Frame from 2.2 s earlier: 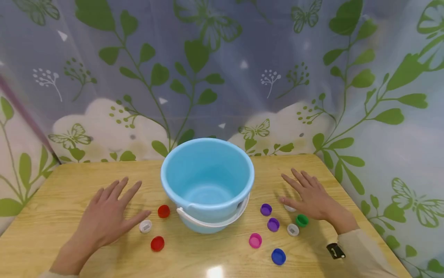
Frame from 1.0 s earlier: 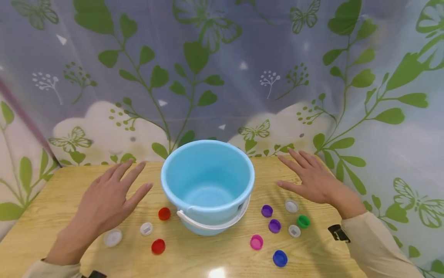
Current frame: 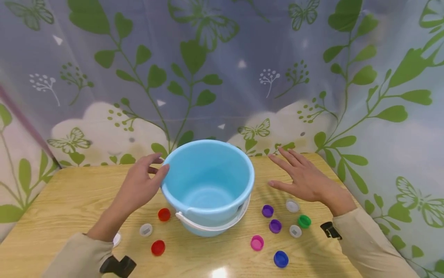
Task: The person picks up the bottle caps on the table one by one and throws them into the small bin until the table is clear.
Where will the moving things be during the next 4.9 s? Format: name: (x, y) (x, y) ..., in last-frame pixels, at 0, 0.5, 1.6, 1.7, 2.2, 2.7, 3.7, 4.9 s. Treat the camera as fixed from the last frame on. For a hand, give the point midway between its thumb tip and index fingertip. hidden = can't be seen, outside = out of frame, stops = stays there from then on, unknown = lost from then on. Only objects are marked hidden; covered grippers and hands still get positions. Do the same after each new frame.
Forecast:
large white bottle cap: (292, 206) (292, 206) (292, 206) (292, 206) (292, 204) (292, 204) (291, 176) (235, 152)
right hand: (268, 167) (270, 170) (285, 201) (285, 201) (283, 203) (283, 203) (283, 174) (230, 152)

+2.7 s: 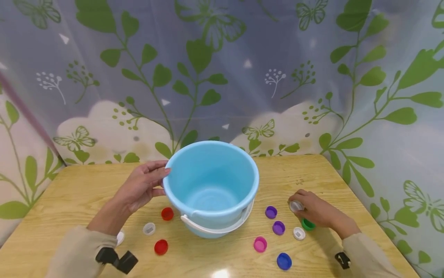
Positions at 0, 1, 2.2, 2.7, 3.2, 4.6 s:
large white bottle cap: (296, 206) (296, 178) (240, 153) (215, 162) (210, 172) (214, 201)
right hand: (287, 204) (287, 175) (235, 153) (212, 160) (207, 171) (210, 170)

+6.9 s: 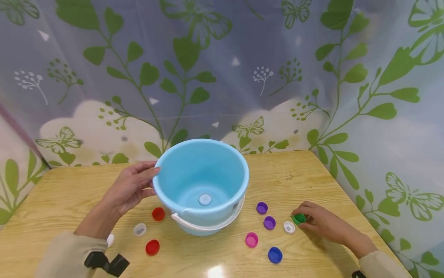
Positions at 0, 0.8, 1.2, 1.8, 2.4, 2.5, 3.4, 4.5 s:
green bottle cap: (299, 219) (298, 214) (292, 186) (251, 149) (207, 156) (207, 161) (210, 173) (212, 174)
right hand: (291, 217) (292, 212) (286, 185) (248, 151) (204, 158) (204, 163) (207, 174) (210, 177)

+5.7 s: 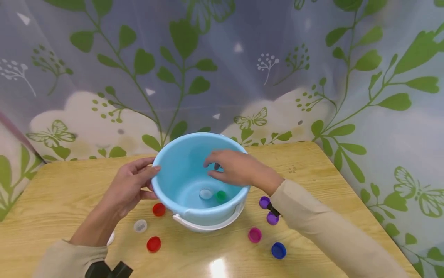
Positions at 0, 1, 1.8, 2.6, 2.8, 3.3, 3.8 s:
small white bottle cap: (293, 223) (293, 223) (293, 223) (293, 221) (293, 209) (284, 169) (232, 149)
right hand: (208, 170) (277, 176) (285, 221) (285, 218) (285, 207) (278, 170) (229, 151)

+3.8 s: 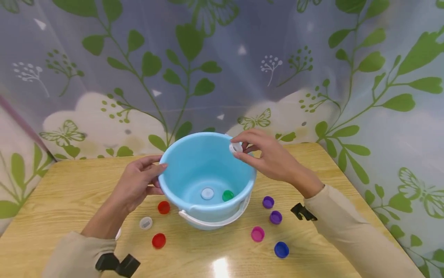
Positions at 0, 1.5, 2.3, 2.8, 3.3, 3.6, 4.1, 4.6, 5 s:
small white bottle cap: (236, 148) (219, 162) (214, 183) stops
purple bottle cap: (268, 202) (268, 202) (268, 202) (268, 202) (268, 202) (268, 202) (269, 201) (269, 202) (273, 180)
right hand: (233, 150) (215, 165) (215, 158) (232, 138) (263, 170) (262, 192) (261, 201) (262, 201) (265, 179)

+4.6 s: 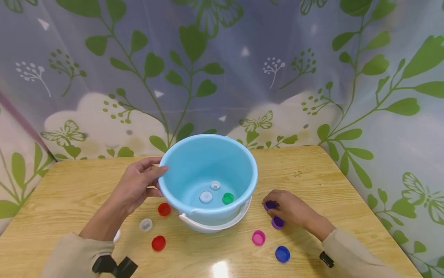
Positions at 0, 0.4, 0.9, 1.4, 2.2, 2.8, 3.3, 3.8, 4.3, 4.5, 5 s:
purple bottle cap: (271, 205) (275, 183) (263, 151) (218, 154) (210, 170) (207, 195) stops
right hand: (263, 204) (267, 182) (257, 152) (214, 156) (205, 173) (207, 170) (213, 155) (246, 148) (273, 190) (273, 211) (271, 222)

